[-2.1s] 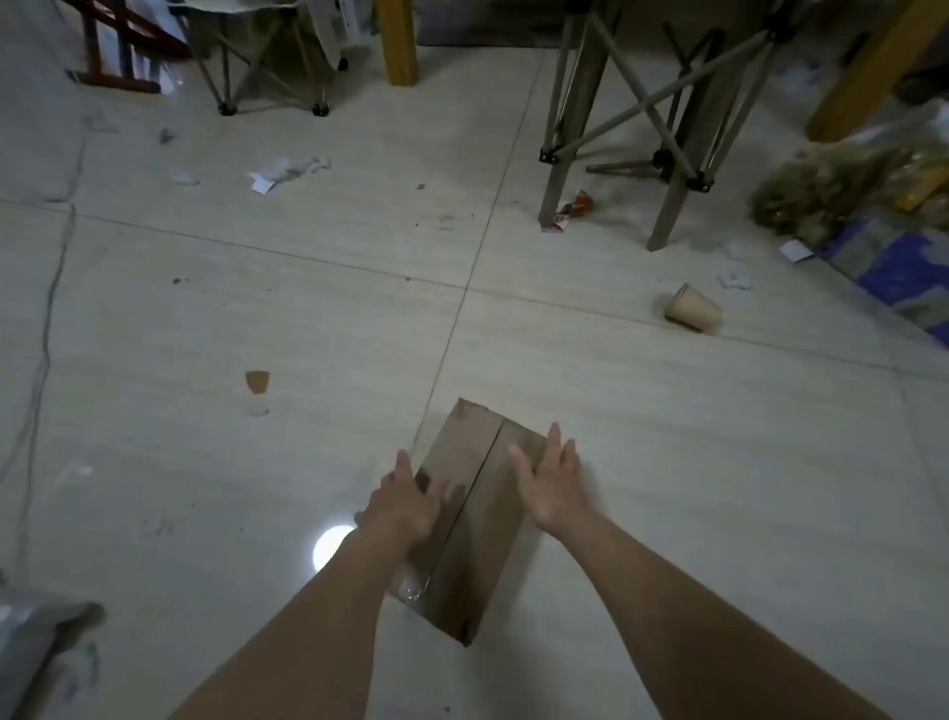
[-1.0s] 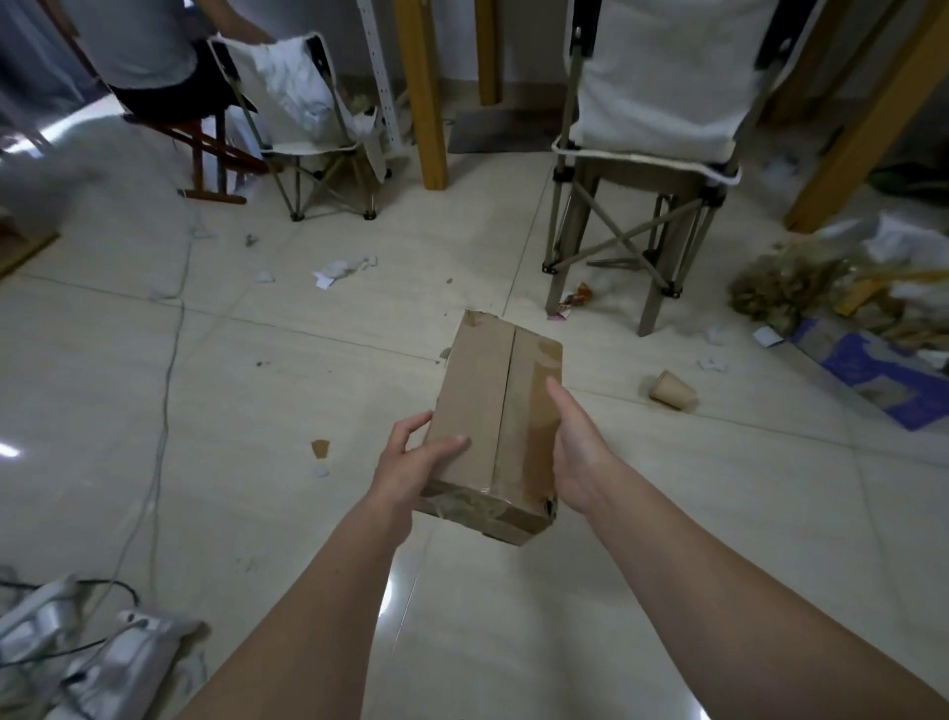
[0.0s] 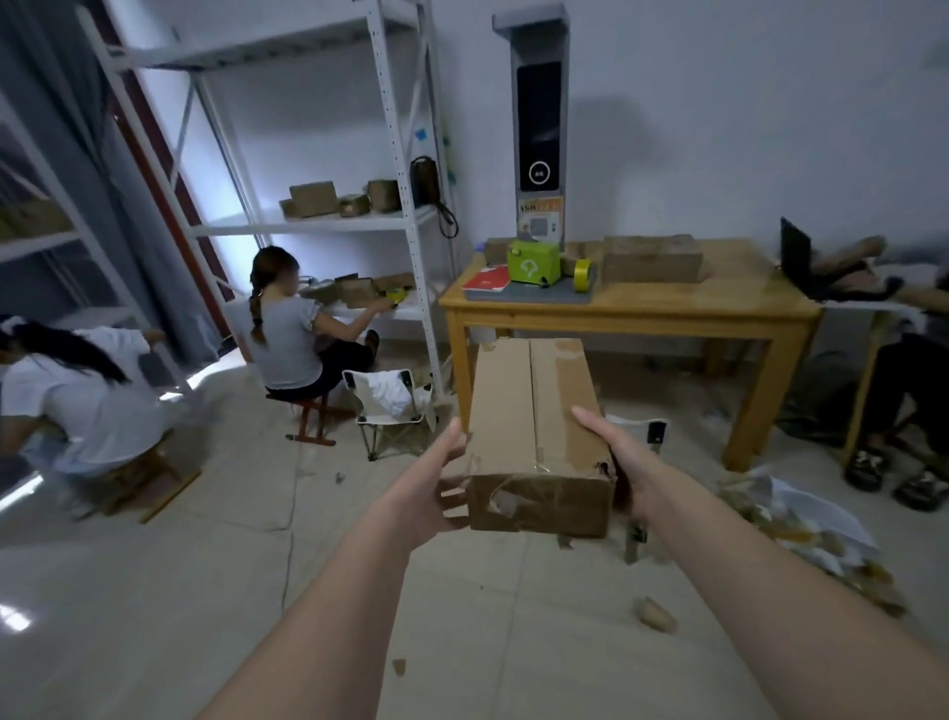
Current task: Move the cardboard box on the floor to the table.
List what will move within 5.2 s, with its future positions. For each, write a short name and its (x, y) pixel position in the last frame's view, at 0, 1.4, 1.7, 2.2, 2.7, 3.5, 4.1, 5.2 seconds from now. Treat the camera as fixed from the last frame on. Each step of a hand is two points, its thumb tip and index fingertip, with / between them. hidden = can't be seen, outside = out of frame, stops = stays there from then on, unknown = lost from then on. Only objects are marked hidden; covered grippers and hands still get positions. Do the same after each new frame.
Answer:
brown Sanrio cardboard box: (537, 436) (494, 310) (522, 286) (526, 267) (512, 241) (547, 212) (555, 205) (577, 201)
left hand: (466, 425)/(483, 452) (413, 297)/(426, 325) (448, 287)/(458, 314) (455, 267)/(460, 289) (444, 239)/(447, 257) (496, 223)/(496, 231) (525, 211)/(527, 219) (557, 206)/(557, 210)
right hand: (563, 408)/(561, 435) (521, 286)/(512, 305) (544, 265)/(536, 284) (545, 248)/(540, 265) (527, 227)/(525, 243) (563, 204)/(557, 214) (569, 199)/(562, 207) (592, 194)/(585, 205)

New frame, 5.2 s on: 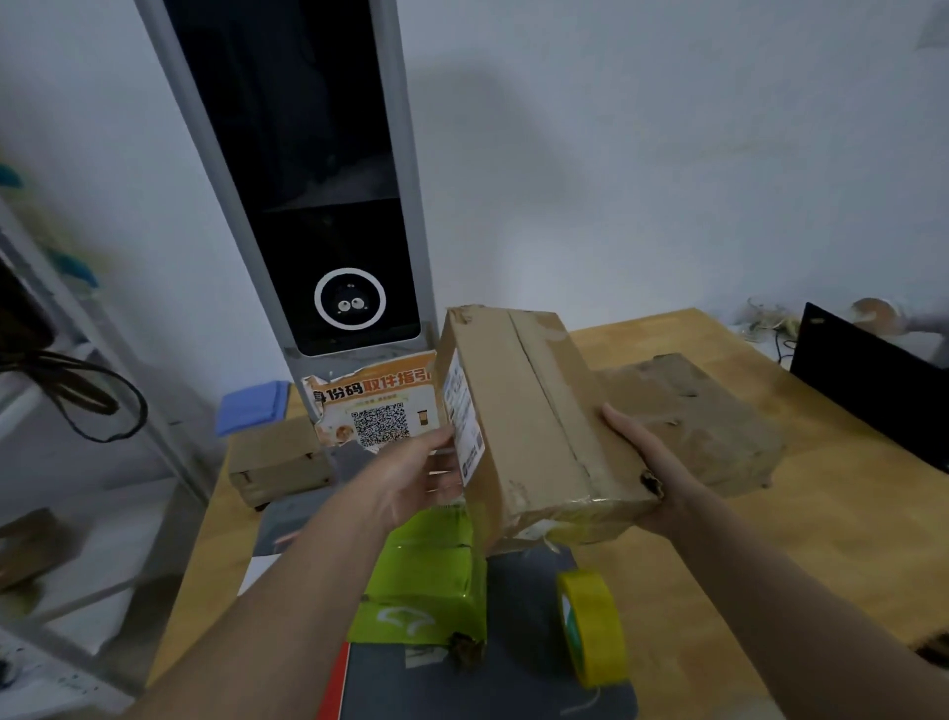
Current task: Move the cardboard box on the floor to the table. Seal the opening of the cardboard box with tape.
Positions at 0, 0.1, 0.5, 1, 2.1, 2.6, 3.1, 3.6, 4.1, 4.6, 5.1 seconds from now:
brown Sanrio cardboard box: (537, 428) (533, 424) (529, 421) (548, 393) (593, 432) (630, 452) (650, 472) (635, 485) (631, 510) (673, 461) (718, 477)
left hand: (456, 432)/(462, 447) (458, 426)/(464, 444) (469, 394)/(492, 422) (483, 375)/(495, 394) (519, 468)/(525, 478) (646, 527)/(583, 471) (702, 521)/(599, 474) (631, 486)/(585, 471) (556, 522)/(594, 516) (676, 533)/(631, 475) (734, 562)/(669, 462)
right hand: (598, 414)/(564, 436) (590, 410)/(556, 434) (581, 415)/(551, 437) (589, 403)/(558, 418) (629, 478)/(602, 441) (624, 500)/(669, 424) (645, 498)/(694, 461) (680, 557)/(682, 505) (709, 568)/(687, 463) (701, 544)/(695, 458) (695, 564)/(672, 527)

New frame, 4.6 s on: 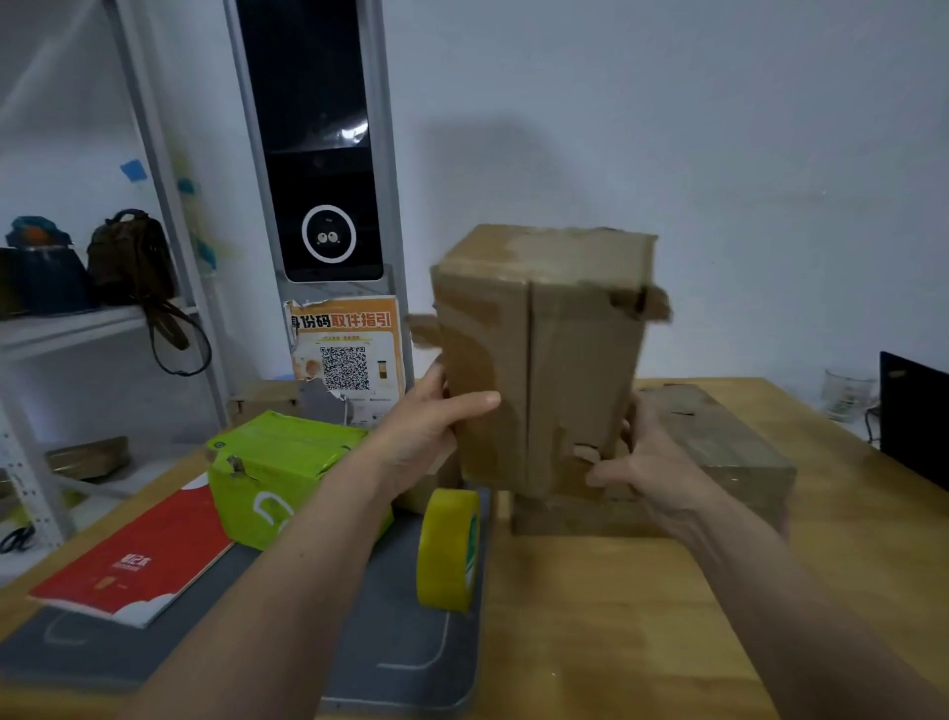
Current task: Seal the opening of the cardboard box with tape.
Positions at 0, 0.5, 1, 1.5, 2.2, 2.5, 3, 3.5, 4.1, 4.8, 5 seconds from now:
brown Sanrio cardboard box: (541, 359) (607, 401) (629, 555) (611, 569) (656, 582) (629, 580) (638, 580) (634, 578) (637, 574) (626, 574) (626, 574)
left hand: (507, 410)/(492, 365) (576, 464)/(536, 359) (647, 564)/(622, 471) (621, 535)/(556, 492) (535, 463)/(523, 477) (559, 515)/(559, 487) (550, 494)/(557, 484) (584, 551)/(567, 491) (589, 591)/(555, 493) (452, 634)/(409, 549) (447, 630)/(447, 572)
right hand: (580, 483)/(597, 393) (585, 525)/(581, 494) (641, 499)/(651, 506) (653, 508)/(701, 512) (668, 602)/(611, 494) (650, 549)/(579, 500) (575, 518)/(564, 509) (571, 516)/(573, 521) (564, 521)/(560, 523) (427, 612)/(435, 528) (388, 629)/(467, 527)

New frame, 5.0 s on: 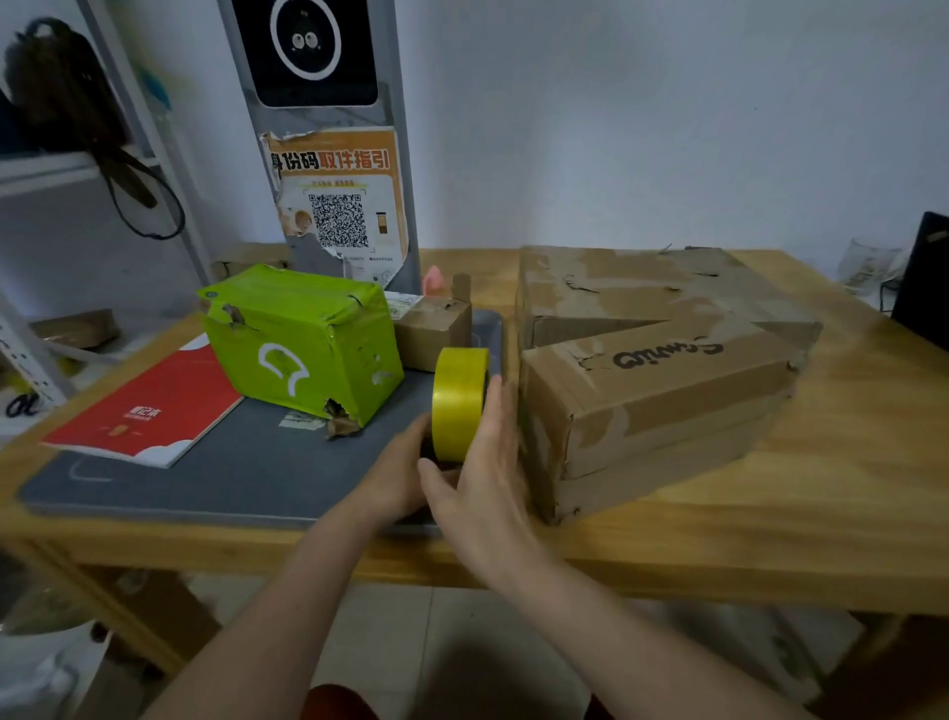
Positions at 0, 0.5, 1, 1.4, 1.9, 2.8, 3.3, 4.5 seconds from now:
yellow packing tape roll: (461, 404) (454, 407) (443, 416) (403, 357) (559, 218) (808, 300) (732, 291) (703, 314)
left hand: (469, 467)/(467, 418) (453, 465)/(428, 417) (457, 482)/(452, 444) (424, 414)/(435, 397) (513, 368)/(508, 356) (629, 367)/(641, 362) (605, 335)/(605, 319) (579, 297)/(580, 303)
right hand: (415, 462)/(494, 368) (418, 456)/(430, 430) (408, 473)/(423, 441) (371, 429)/(382, 394) (609, 207)/(628, 223) (823, 286)/(858, 255) (740, 281)/(799, 248) (713, 318)/(732, 294)

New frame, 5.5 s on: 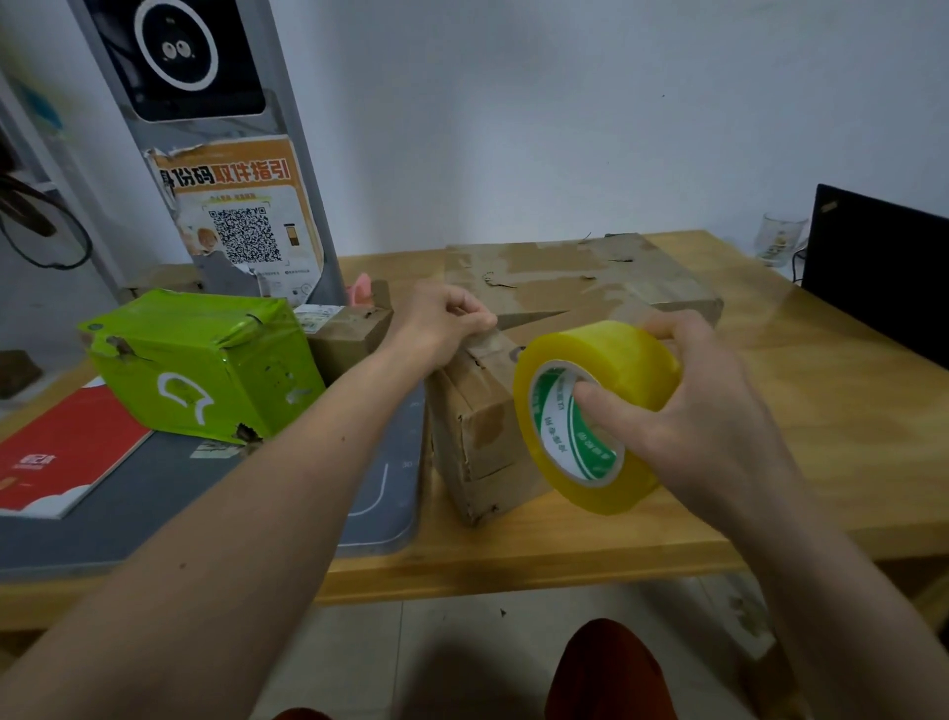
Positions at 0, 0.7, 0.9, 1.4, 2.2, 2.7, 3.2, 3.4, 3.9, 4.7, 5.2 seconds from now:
brown Sanrio cardboard box: (519, 408) (519, 408) (523, 406) (527, 407) (532, 407) (537, 407) (536, 397) (535, 378) (484, 442) (480, 431) (476, 428)
yellow packing tape roll: (596, 416) (597, 426) (593, 431) (591, 431) (651, 397) (642, 398) (626, 378) (634, 327) (465, 350) (453, 361) (515, 353)
left hand: (498, 319)/(495, 322) (458, 317)/(454, 302) (499, 339)/(517, 317) (514, 432)/(501, 317) (589, 425)/(563, 342) (601, 438)/(498, 342) (558, 402)/(523, 321) (553, 403)/(503, 311) (466, 430)/(441, 392) (466, 434)/(444, 391) (465, 438)/(445, 388)
right hand: (567, 384)/(626, 330) (567, 408)/(625, 374) (566, 419)/(621, 382) (570, 422)/(614, 378) (667, 394)/(664, 361) (657, 398)/(663, 368) (638, 383)/(681, 348) (602, 359)/(629, 334) (465, 377)/(477, 341) (463, 370)/(479, 358) (536, 364)/(542, 350)

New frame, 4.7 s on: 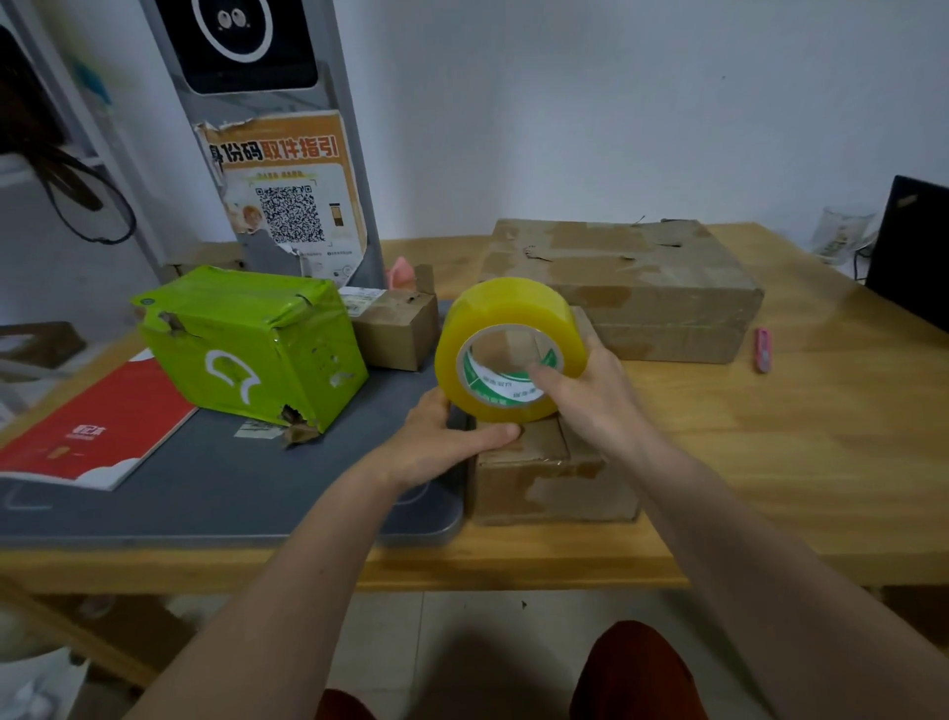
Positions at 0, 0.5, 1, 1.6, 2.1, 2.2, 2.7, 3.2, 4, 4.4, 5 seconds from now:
brown Sanrio cardboard box: (552, 428) (554, 425) (560, 426) (567, 414) (570, 412) (573, 411) (573, 409) (563, 411) (613, 434) (579, 435) (582, 427)
yellow packing tape roll: (510, 350) (573, 345) (568, 348) (649, 340) (657, 344) (694, 346) (701, 396) (694, 393) (567, 284) (535, 297) (632, 285)
left hand: (525, 428)/(494, 381) (523, 433)/(499, 378) (583, 429)/(553, 363) (574, 438)/(514, 348) (607, 423)/(546, 336) (606, 422)/(547, 331) (606, 421)/(541, 336) (516, 373)/(478, 348) (568, 341)/(532, 300) (555, 390)/(533, 322) (559, 390)/(499, 311)
right hand: (524, 361)/(536, 349) (596, 358)/(602, 343) (571, 372)/(583, 349) (651, 345)/(660, 334) (668, 343)/(675, 333) (695, 350)/(699, 337) (699, 390)/(705, 391) (673, 411)/(675, 402) (572, 306)/(574, 291) (540, 322)/(554, 301) (630, 306)/(627, 295)

